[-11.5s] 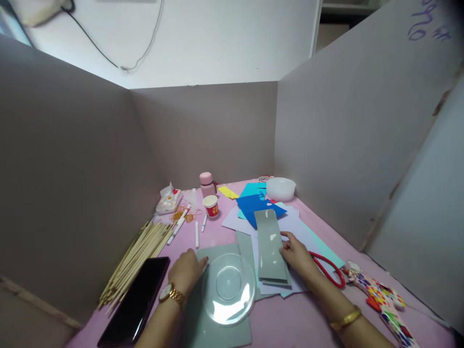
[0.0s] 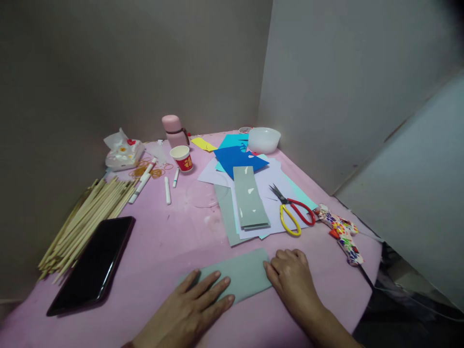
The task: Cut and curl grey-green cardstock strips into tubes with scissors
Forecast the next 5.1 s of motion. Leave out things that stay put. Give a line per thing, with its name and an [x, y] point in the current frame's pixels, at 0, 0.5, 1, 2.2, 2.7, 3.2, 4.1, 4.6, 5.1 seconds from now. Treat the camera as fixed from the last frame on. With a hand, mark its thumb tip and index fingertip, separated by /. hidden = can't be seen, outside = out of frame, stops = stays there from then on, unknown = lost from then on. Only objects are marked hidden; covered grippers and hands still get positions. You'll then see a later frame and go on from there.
grey-green cardstock sheet: [228, 276] [226, 274] [225, 278] [223, 289] [223, 289] [229, 286] [209, 213] [217, 219] [201, 219]
left hand: [203, 311]/[236, 303] outside/[234, 300] outside/[235, 307] outside/[187, 327] unknown
right hand: [268, 261]/[271, 276] [230, 321]/[223, 295] [266, 334]/[260, 290] [277, 324]/[270, 293] [273, 323]/[264, 295] [273, 292]/[265, 295] [232, 245]/[228, 246] [246, 215]/[240, 222] [294, 220]/[286, 201]

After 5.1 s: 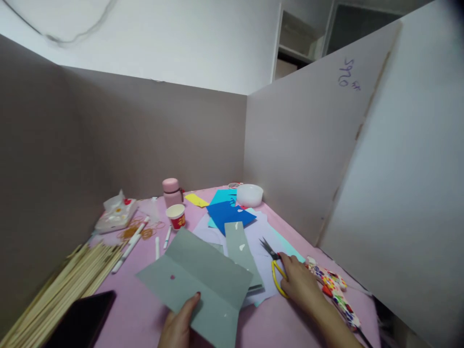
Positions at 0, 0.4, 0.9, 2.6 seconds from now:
grey-green cardstock sheet: [202, 283] [190, 284] [203, 288] [184, 265]
red and yellow handled scissors: [277, 263] [293, 279] [263, 291] [264, 275]
right hand: [291, 278]/[281, 256] [280, 286]/[278, 265] [241, 296]/[247, 278] [249, 274]/[248, 259]

